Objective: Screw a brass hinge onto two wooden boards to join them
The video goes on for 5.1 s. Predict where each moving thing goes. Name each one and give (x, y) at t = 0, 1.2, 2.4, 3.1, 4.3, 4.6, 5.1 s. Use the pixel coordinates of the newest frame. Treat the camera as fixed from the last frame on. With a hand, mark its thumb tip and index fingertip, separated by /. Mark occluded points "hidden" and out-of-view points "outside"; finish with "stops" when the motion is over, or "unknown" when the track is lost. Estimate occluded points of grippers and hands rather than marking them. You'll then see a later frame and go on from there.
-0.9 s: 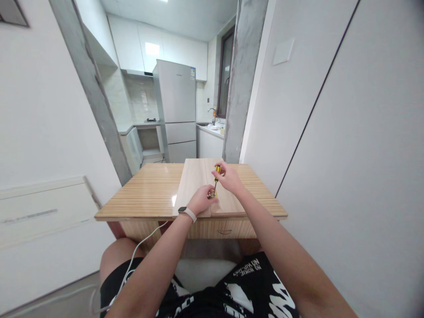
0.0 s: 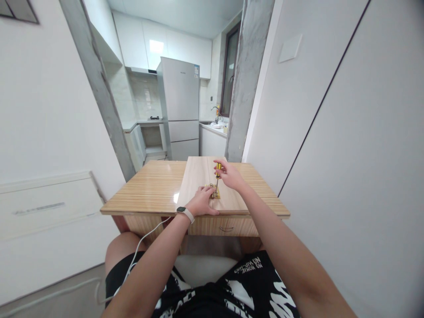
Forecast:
left hand: (218, 215)/(217, 190) (219, 197)/(215, 185) (218, 183)/(220, 184) stops

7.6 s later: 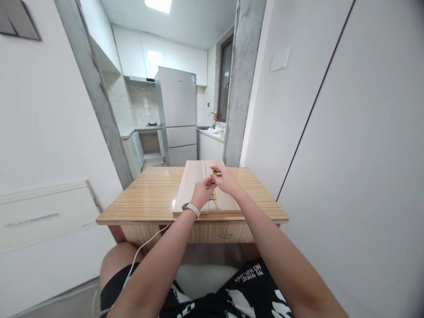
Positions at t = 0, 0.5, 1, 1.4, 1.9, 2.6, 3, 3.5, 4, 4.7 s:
left hand: (216, 184)/(217, 182) (217, 185)/(216, 181) (216, 184)/(217, 181) (213, 198)/(209, 183) (212, 206)/(206, 189) stops

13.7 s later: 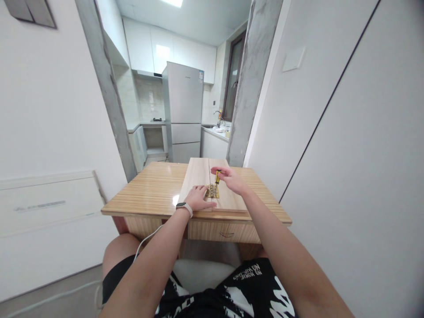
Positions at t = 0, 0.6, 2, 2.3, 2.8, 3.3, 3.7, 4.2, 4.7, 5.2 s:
yellow and black screwdriver: (217, 179) (217, 179) (217, 179) (217, 179) (217, 179) (217, 179) (218, 180) (218, 179) (240, 168) (258, 196)
left hand: (216, 205)/(210, 187) (216, 205)/(210, 187) (215, 205)/(210, 187) (216, 205)/(210, 187) (216, 204)/(210, 187) (216, 204)/(210, 187) (216, 204)/(210, 187) (216, 204)/(210, 187) (216, 205)/(210, 187) (203, 185)/(200, 179)
right hand: (215, 175)/(212, 170) (214, 175)/(214, 170) (216, 173)/(212, 169) (215, 174)/(214, 170) (215, 174)/(213, 169) (215, 174)/(214, 171) (216, 175)/(216, 170) (215, 175)/(215, 170) (244, 164)/(245, 160) (260, 200)/(261, 199)

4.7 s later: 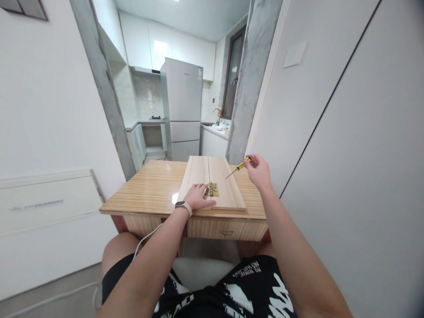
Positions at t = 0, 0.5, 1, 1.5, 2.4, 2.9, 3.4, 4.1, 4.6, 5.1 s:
yellow and black screwdriver: (240, 166) (258, 194) hidden hidden hidden hidden (258, 193) stops
pair of wooden boards with brass hinge: (210, 180) (210, 180) (210, 179) (210, 178) (214, 164) (217, 152) (221, 139) (223, 140) (221, 135) (221, 135)
left hand: (215, 203)/(209, 185) (203, 184)/(199, 178) (188, 183)/(184, 181) (194, 181)/(191, 184) (190, 176)/(187, 171) (192, 170)/(185, 162) (203, 169)/(197, 162) (191, 165)/(181, 151) (192, 165)/(180, 148) (200, 169)/(186, 150)
right hand: (243, 162)/(245, 158) (260, 198)/(260, 197) (240, 187)/(243, 189) unknown

